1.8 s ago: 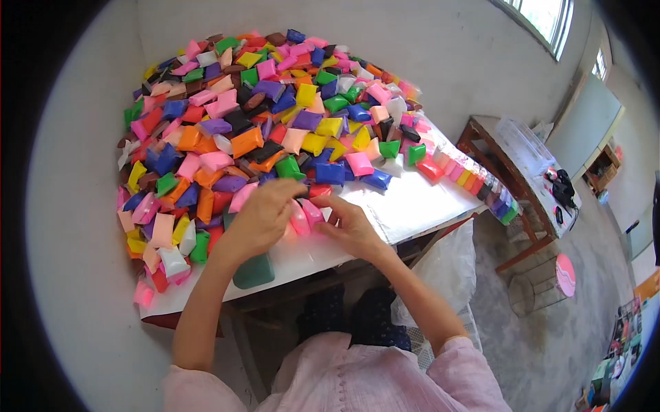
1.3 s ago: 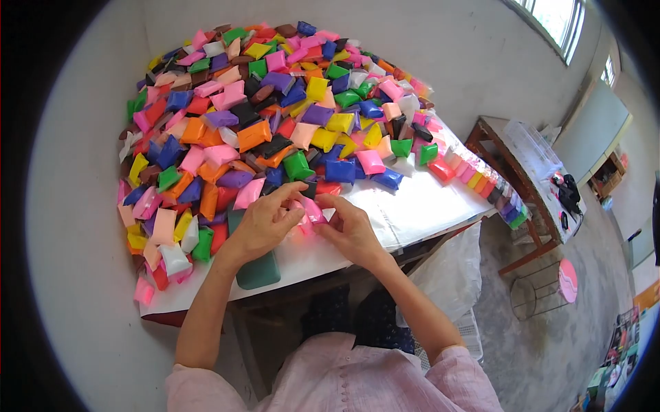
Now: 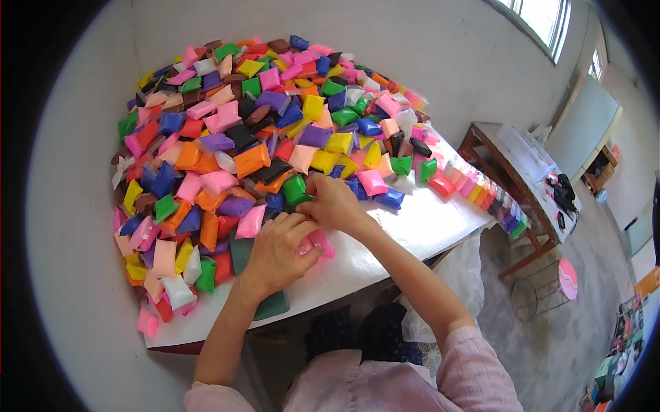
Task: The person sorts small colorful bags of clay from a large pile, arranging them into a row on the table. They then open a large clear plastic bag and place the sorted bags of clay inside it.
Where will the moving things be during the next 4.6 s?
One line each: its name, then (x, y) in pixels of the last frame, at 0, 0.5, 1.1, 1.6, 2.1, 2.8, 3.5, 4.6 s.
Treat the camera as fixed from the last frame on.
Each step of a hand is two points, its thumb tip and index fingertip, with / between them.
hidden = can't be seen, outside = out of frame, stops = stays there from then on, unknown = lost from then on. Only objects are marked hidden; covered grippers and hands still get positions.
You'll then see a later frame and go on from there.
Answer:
glossy black clay bag: (305, 202) (356, 197) (397, 220) stops
yellow clay bag: (373, 156) (373, 156) (373, 156) (381, 174) (375, 256) (372, 262) (385, 270) (330, 230)
left hand: (317, 252)/(316, 227) (318, 254)/(320, 230) (332, 255)/(325, 228) (384, 313)/(382, 285) (367, 283)/(358, 271) (366, 281)/(361, 283) (366, 289)/(364, 282) (334, 300)/(338, 287)
right hand: (301, 206)/(311, 189) (364, 180)/(369, 173) (389, 161)/(391, 154) (397, 156)/(392, 152) (382, 233)/(379, 225) (387, 281)/(396, 281) (395, 280)/(379, 267) (340, 254)/(342, 222)

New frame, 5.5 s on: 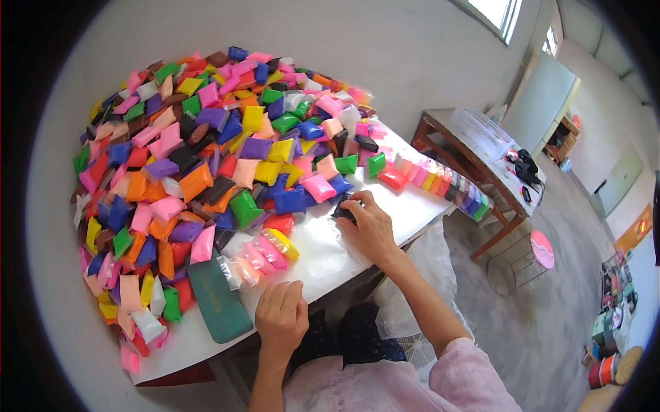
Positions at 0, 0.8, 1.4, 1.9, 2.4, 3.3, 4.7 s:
orange clay bag: (196, 182) (196, 182) (196, 182) (196, 182) (196, 182) (196, 182) (211, 159)
left hand: (297, 297)/(299, 284) (308, 284)/(310, 273) (309, 295)/(308, 284) (322, 291)/(317, 288) (322, 273)/(318, 271) (321, 275)/(317, 272) (322, 278)/(317, 273)
right hand: (342, 221)/(346, 207) (347, 224)/(355, 223) (346, 226)/(354, 224) (349, 226)/(356, 224) (349, 225)/(357, 223) (349, 222)/(355, 219) (227, 144)/(234, 144)

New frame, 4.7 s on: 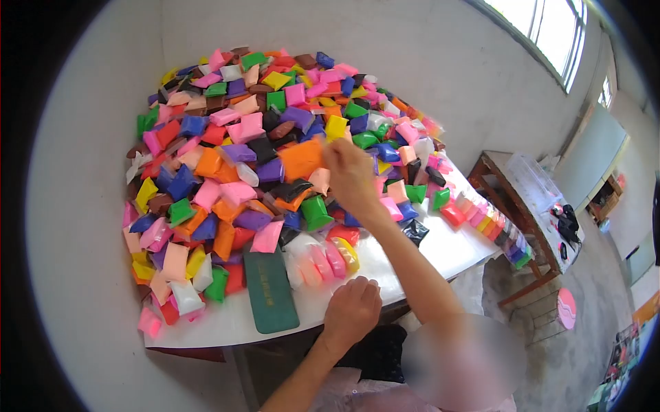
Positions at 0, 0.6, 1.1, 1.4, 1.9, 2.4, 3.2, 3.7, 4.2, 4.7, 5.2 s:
orange clay bag: (303, 160) (391, 279) (398, 286) (396, 285) (398, 286) (415, 301) (358, 243) (359, 253) stops
left hand: (377, 294)/(374, 288) (375, 298)/(370, 289) (380, 300)/(380, 295) (383, 301)/(380, 297) (379, 302)/(380, 300) (388, 307)/(387, 302) (338, 328)/(345, 320) (348, 324)/(354, 312) (366, 297)/(369, 284) stops
right hand: (322, 149)/(326, 151) (398, 262)/(402, 262) (401, 304)/(416, 299) (399, 302)/(407, 302) (401, 302)/(408, 307) (418, 312)/(405, 278) (362, 260)/(356, 234) (363, 268)/(360, 239) (365, 271)/(362, 239) (363, 272)/(364, 240) (385, 251)/(381, 233)

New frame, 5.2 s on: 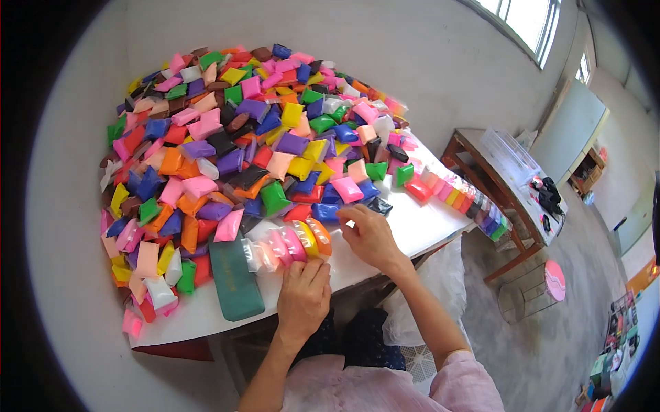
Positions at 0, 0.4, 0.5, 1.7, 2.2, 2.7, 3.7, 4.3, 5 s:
blue clay bag: (326, 212) (341, 205) (350, 205) hidden hidden (361, 218) stops
red clay bag: (298, 213) (298, 213) (298, 213) (291, 216) (291, 217) (355, 205) (353, 268) (353, 282) (348, 306)
left hand: (326, 279)/(327, 267) (327, 283)/(326, 267) (326, 282)/(326, 267) (327, 283)/(326, 268) (324, 283)/(326, 267) (328, 280)/(328, 264) (346, 287)/(339, 284) (341, 301)/(337, 302) (349, 323)/(342, 314)
right hand: (346, 230)/(339, 212) (354, 219)/(345, 195) (362, 217)/(352, 194) (304, 217)/(303, 205) (308, 213)/(307, 208) (379, 213)/(380, 212) (365, 285)/(371, 282) (364, 303)/(371, 306) (356, 325)/(363, 326)

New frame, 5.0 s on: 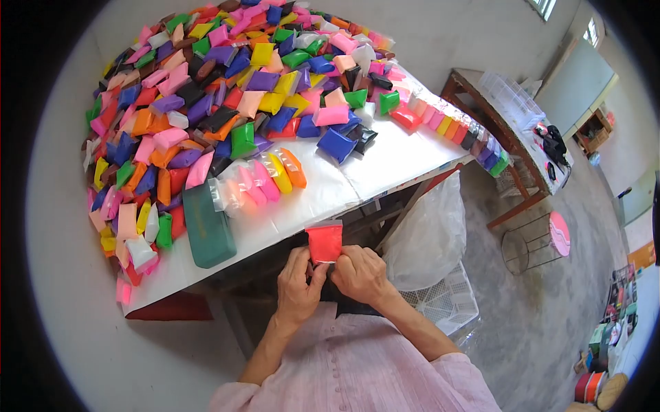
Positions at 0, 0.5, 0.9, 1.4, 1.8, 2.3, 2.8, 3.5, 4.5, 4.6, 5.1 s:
red clay bag: (325, 243) (329, 243) (337, 247) (345, 256) (336, 248) (333, 242) (341, 243) (320, 153) (304, 163) stops
left hand: (327, 263)/(319, 253) (319, 264)/(310, 270) (326, 269)/(321, 268) (325, 273)/(322, 270) (325, 270)/(320, 271) (326, 267)/(316, 270) (323, 263)/(319, 260) (295, 223)/(293, 205) (303, 216)/(306, 201) (309, 207)/(312, 194) (310, 209)/(310, 199)
right hand: (337, 265)/(344, 266) (341, 268)/(347, 270) (340, 257)/(342, 229) (328, 249)/(323, 244) (345, 245)/(346, 236) (344, 264)/(361, 270) (349, 270)/(351, 265) (321, 177)/(319, 140) (310, 187)/(306, 146) (314, 186)/(309, 146) (335, 152)/(330, 130)

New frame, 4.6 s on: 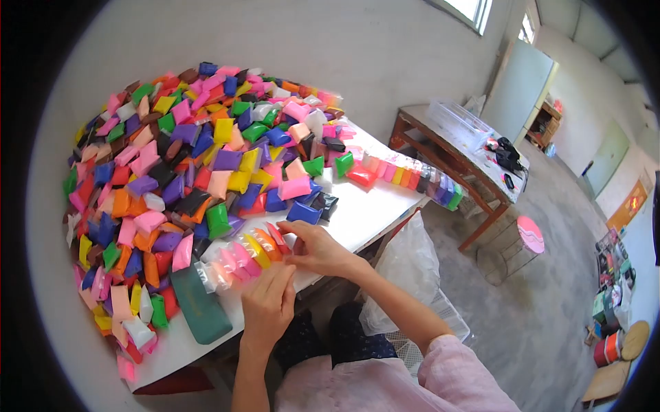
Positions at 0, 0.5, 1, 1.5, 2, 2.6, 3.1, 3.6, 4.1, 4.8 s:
black clay bag: (191, 204) (191, 204) (191, 204) (206, 187) (313, 262) (307, 257) (312, 271) (315, 251) (308, 251) (286, 232)
left hand: (291, 279)/(292, 268) (292, 281)/(290, 272) (292, 282)/(290, 273) (288, 284)/(289, 273) (302, 279)/(291, 270) (305, 280)/(297, 276) (302, 292)/(298, 286) (288, 278)/(273, 258) (304, 268)/(293, 252) (274, 295)/(272, 282)
right hand: (290, 258)/(280, 222) (304, 223)/(296, 204) (254, 200)/(247, 181) (220, 196)/(205, 176) (328, 255)/(305, 246) (321, 273)/(331, 268) (326, 289)/(329, 284) (320, 268)/(303, 235) (309, 259)/(312, 230) (297, 244)/(281, 212)

